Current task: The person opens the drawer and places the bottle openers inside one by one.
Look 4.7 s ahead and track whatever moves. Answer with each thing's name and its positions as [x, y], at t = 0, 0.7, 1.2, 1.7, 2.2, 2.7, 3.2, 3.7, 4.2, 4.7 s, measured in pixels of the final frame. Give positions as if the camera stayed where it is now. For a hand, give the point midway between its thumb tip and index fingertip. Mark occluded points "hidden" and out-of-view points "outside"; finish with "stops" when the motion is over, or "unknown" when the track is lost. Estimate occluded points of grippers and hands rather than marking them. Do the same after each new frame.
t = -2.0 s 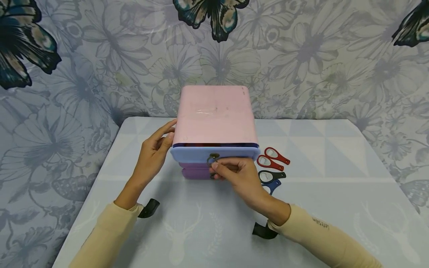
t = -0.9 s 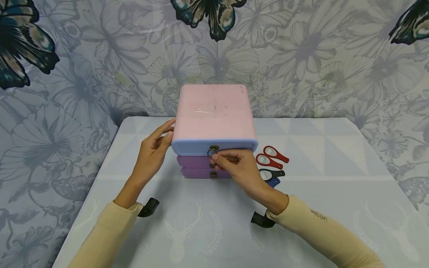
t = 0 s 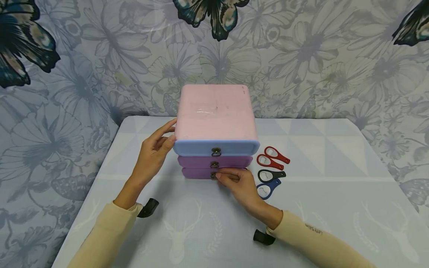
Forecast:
purple drawer: [215, 162] [215, 162] [215, 161] [215, 161] [216, 166] [215, 173] [215, 176] [215, 178] stops
right hand: [216, 176] [213, 173] [212, 173] [214, 174] [212, 185] [212, 198] [212, 207] [212, 214] [213, 217] [214, 219]

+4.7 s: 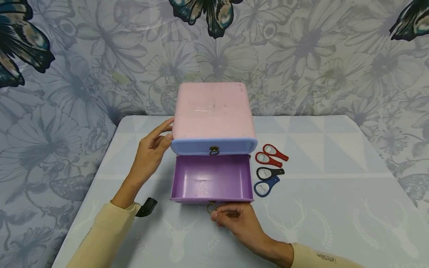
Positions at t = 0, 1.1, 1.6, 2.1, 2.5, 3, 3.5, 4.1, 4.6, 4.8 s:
right hand: [212, 218] [240, 223] [257, 197] [273, 170] [279, 159] [277, 155] [279, 155] [282, 154] [280, 156] [278, 158]

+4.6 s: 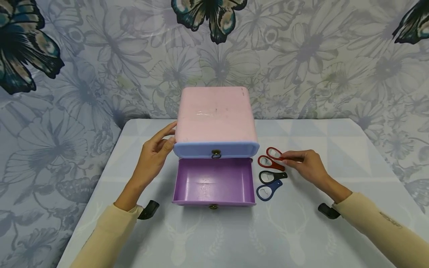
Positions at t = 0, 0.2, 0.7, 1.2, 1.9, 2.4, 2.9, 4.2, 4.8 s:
red bottle opener: [278, 155] [276, 157] [271, 166] [258, 174] [223, 182] [206, 185] [199, 187] stops
right hand: [283, 160] [280, 161] [278, 170] [263, 179] [227, 187] [209, 189] [203, 192] [228, 188] [251, 179]

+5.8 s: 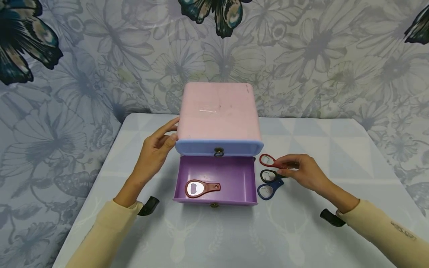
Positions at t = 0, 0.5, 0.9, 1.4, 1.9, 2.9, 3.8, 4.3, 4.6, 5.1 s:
red bottle opener: [271, 162] [271, 162] [271, 161] [271, 161] [273, 160] [274, 160] [268, 171] [250, 172] [237, 174] [225, 174]
right hand: [277, 168] [280, 164] [277, 165] [277, 165] [279, 165] [281, 165] [274, 176] [257, 178] [244, 181] [229, 179]

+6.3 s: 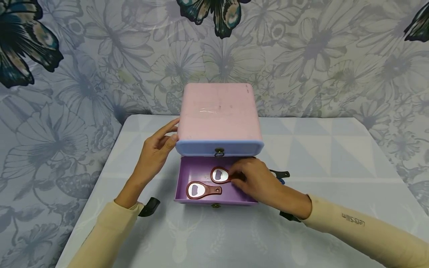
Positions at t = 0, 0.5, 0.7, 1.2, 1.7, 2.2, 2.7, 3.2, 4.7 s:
purple drawer: [217, 181] [217, 181] [217, 181] [217, 181] [217, 181] [217, 181] [217, 181] [217, 181] [218, 167]
right hand: [230, 179] [232, 183] [232, 190] [220, 234] [215, 231] [217, 220] [217, 217] [215, 219] [217, 183]

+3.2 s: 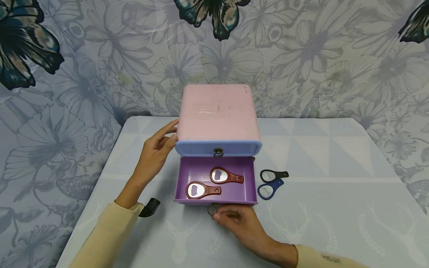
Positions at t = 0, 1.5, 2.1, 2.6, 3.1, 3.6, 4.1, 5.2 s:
purple drawer: [216, 181] [217, 167] [217, 163] stops
left hand: [175, 128] [175, 128] [176, 128] [176, 128] [176, 128] [175, 128] [182, 143] [183, 142]
right hand: [214, 219] [216, 183] [217, 176] [218, 177] [222, 188] [221, 182] [218, 183] [219, 187]

